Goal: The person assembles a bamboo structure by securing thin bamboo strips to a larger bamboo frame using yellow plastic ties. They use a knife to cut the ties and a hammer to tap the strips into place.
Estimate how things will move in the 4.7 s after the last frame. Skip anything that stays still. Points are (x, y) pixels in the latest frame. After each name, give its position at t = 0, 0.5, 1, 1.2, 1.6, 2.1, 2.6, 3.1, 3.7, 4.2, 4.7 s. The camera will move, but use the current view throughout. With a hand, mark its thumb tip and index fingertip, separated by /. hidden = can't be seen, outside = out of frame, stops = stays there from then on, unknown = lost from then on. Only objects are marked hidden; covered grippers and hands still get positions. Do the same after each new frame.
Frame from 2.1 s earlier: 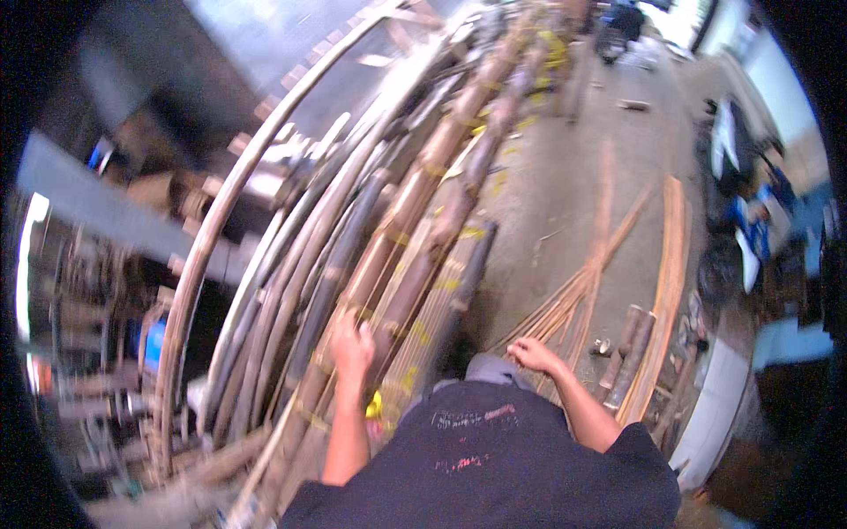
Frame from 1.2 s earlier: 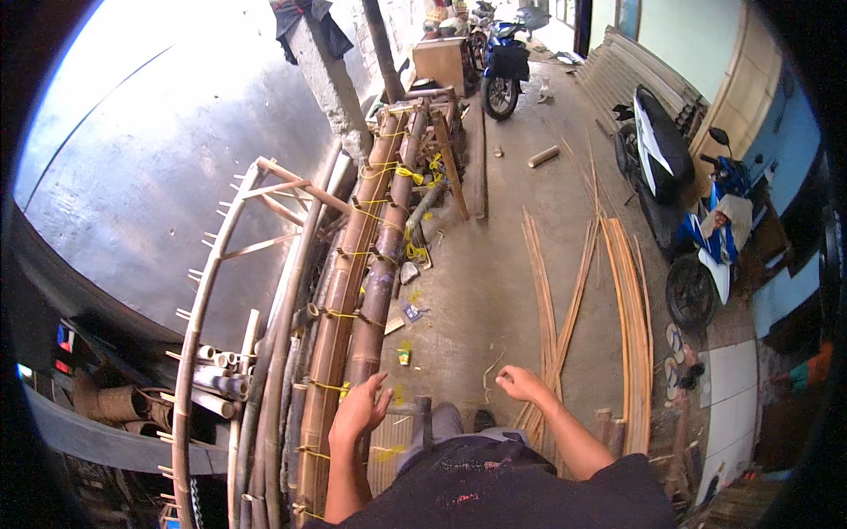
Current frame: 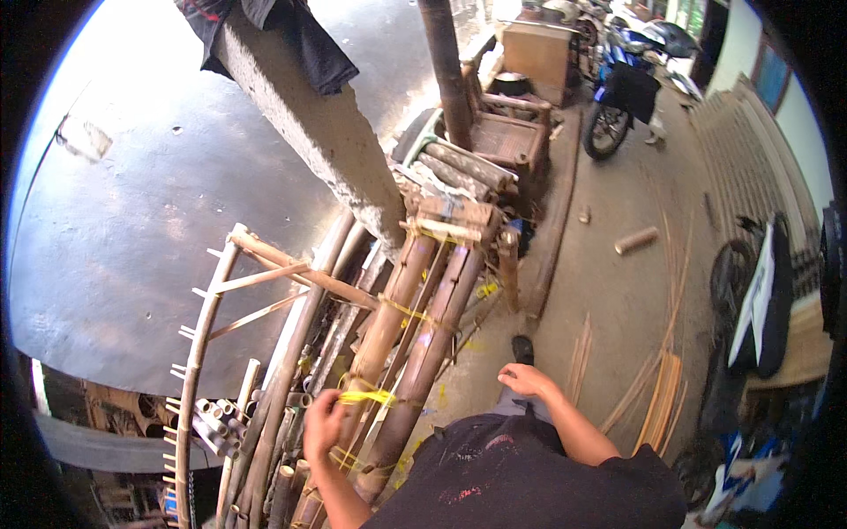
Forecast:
long-bladed machete knife: (426, 181) (426, 181) (419, 183) (420, 183) (471, 154) (489, 227) (481, 231) (479, 232) (481, 229) (487, 232) (530, 218)
yellow cord bundle: (368, 395) (352, 375) (339, 357) (339, 357) (339, 357) (339, 357) hidden hidden hidden hidden hidden
left hand: (343, 405)/(340, 395) (386, 352)/(368, 343) (433, 275)/(416, 268) (423, 252)/(404, 244) (431, 235)/(400, 234) (425, 239)/(389, 238) (430, 236)/(397, 234) (429, 235)/(400, 234) (426, 237)/(399, 236) (423, 233)/(399, 233) (407, 236)/(389, 234)
right hand: (500, 378)/(502, 374) (480, 207)/(486, 210) (451, 214)/(451, 200) (452, 210)/(455, 195) (494, 186)/(492, 185) (527, 281)/(531, 278) (496, 292)/(504, 295) (492, 288)/(496, 294) (491, 288)/(496, 295) (495, 282)/(500, 289) (524, 277)/(525, 277)

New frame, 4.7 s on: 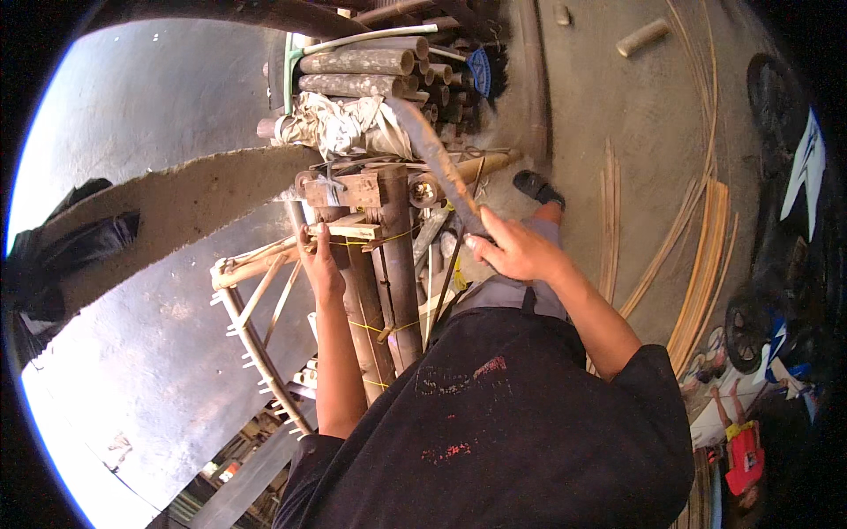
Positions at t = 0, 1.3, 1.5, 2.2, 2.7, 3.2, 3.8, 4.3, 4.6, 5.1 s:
long-bladed machete knife: (441, 167) (393, 203) (381, 212) (335, 190) (340, 181) (262, 208) (387, 211) (381, 215) (366, 188) (369, 186)
left hand: (322, 228)/(311, 221) (333, 212)/(325, 210) (334, 212)/(327, 212) (336, 206)/(325, 207) (334, 212)/(325, 211) (336, 212)/(327, 212) (347, 218)/(316, 221) (349, 216)/(328, 215) stops
right hand: (471, 240)/(479, 223) (439, 211)/(413, 176) (418, 226)/(406, 181) (329, 164)/(334, 140) (333, 151)/(345, 128) (286, 189)/(268, 164) (447, 219)/(432, 201) (432, 208)/(434, 197) (399, 167)/(409, 157) (399, 167)/(411, 156)

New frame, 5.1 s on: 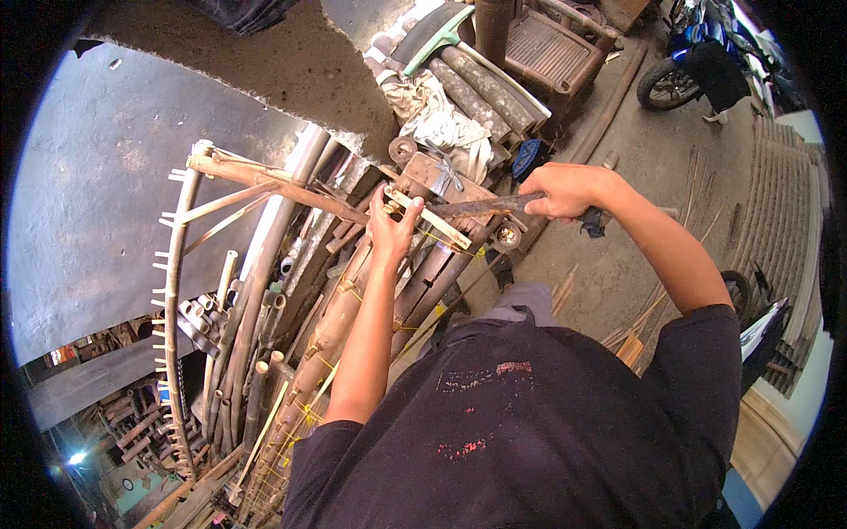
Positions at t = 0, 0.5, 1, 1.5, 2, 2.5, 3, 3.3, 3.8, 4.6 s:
long-bladed machete knife: (487, 206) (480, 214) (489, 224) (481, 251) (486, 224) (474, 234) (466, 233) (473, 231) (533, 172) (469, 78)
left hand: (420, 203)/(384, 188) (425, 208)/(397, 185) (436, 220)/(437, 205) (440, 221)/(437, 211) (439, 221)/(434, 213) (441, 221)/(435, 212) (439, 221)/(433, 211) (438, 220)/(433, 212) (429, 224)/(424, 203) (432, 241)/(425, 238)
right hand: (532, 216)/(532, 212) (532, 258)/(533, 257) (488, 291)/(490, 279) (486, 293)/(488, 284) (482, 293)/(485, 284) (482, 291)/(485, 287) (482, 290)/(488, 294) (485, 288)/(495, 296) (537, 207)/(545, 198) (488, 111)/(482, 92)

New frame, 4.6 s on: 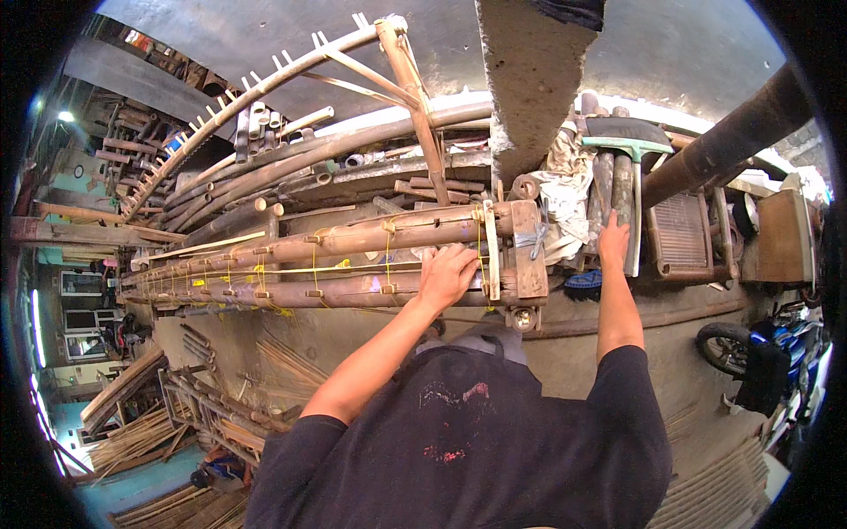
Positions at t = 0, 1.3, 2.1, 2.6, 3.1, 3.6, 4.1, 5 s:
long-bladed machete knife: (618, 192) (594, 206) (594, 206) (594, 206) (594, 206) (594, 206) hidden hidden
long thin bamboo strip: (337, 270) (320, 270) (306, 268) (278, 272) (268, 273) (253, 267) (234, 273) (236, 272)
yellow cord bundle: hidden (389, 241) (419, 319) (478, 304) stops
left hand: (476, 264)/(474, 257) (428, 254)/(429, 246) (407, 265)/(408, 259) (332, 249)/(336, 239) (334, 271)/(336, 267) (340, 271)/(341, 265) (272, 264)/(275, 261) (287, 272)/(288, 269)
right hand: (604, 227)/(615, 210) (557, 274)/(575, 258) (374, 270)/(380, 275) (373, 319)/(389, 309) (312, 288)/(315, 290) (320, 312)/(329, 314) (281, 302)/(295, 288) (245, 302)/(254, 306)

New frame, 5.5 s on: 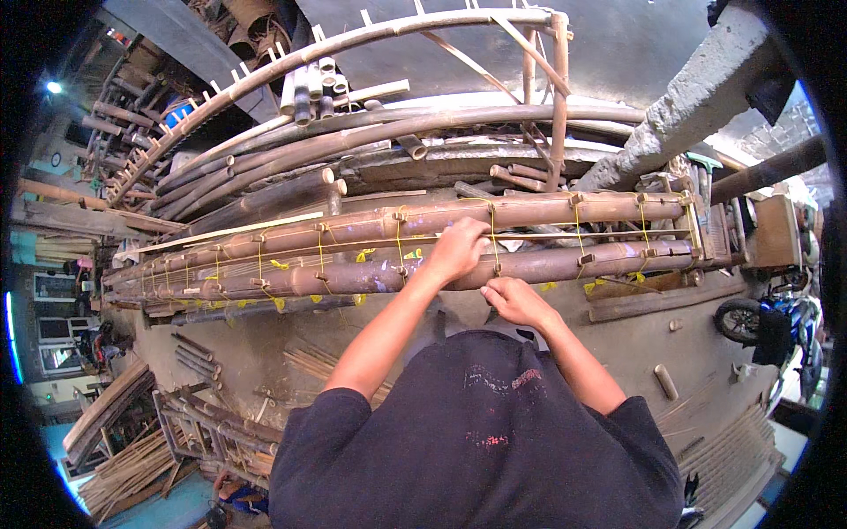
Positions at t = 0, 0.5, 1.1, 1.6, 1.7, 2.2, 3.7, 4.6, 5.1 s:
long thin bamboo strip: (377, 243) (335, 251) (340, 246) (337, 247) (338, 245) (303, 254) (277, 256) (233, 270) (236, 261)
yellow cord bundle: hidden hidden hidden hidden hidden hidden (329, 292) (276, 297) (254, 299)
left hand: (483, 238)/(480, 231) (402, 249)/(403, 241) (410, 247)/(409, 237) (406, 246)/(408, 235) (407, 246)/(406, 238) (384, 236)/(386, 228) (340, 254)/(344, 244) (274, 259)/(278, 251) (283, 260)/(286, 252)
right hand: (483, 295)/(495, 299) (421, 278)/(428, 274) (403, 214)/(403, 233) (402, 219)/(398, 240) (391, 243)/(393, 256) (379, 315)/(399, 314) (306, 239)/(308, 249) (283, 289)/(290, 284) (250, 245)/(255, 253)

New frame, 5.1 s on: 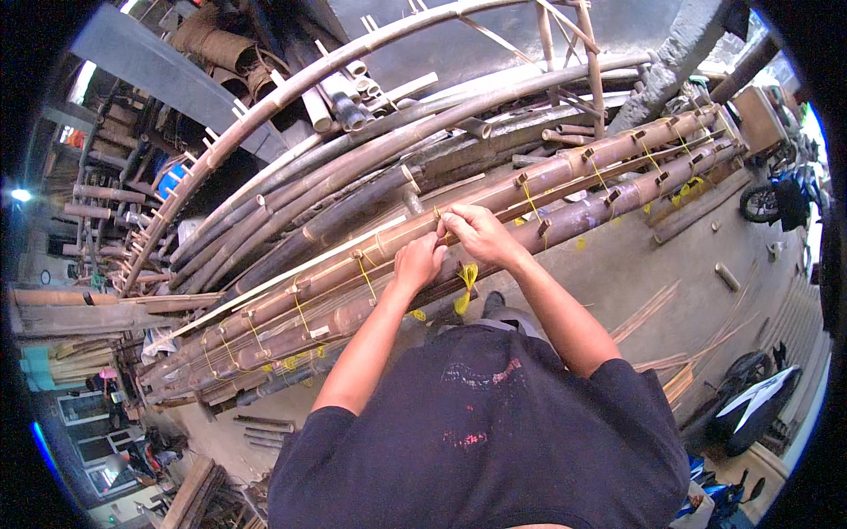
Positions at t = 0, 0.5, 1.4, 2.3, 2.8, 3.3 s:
long thin bamboo strip: (381, 268) (382, 272) (377, 272) (313, 304) (318, 300) (320, 299)
yellow cord bundle: (466, 287) (477, 274) (487, 274) hidden hidden hidden
left hand: (446, 246)/(441, 238) (446, 247)/(440, 238) (439, 246)/(430, 241) (361, 262)/(358, 254) (377, 274)/(378, 268) (379, 276)/(375, 269)
right hand: (446, 218)/(444, 231) (449, 217)/(447, 233) (419, 223)/(428, 231) (402, 318)/(409, 299) (381, 298)/(386, 300) (346, 258)/(354, 274)

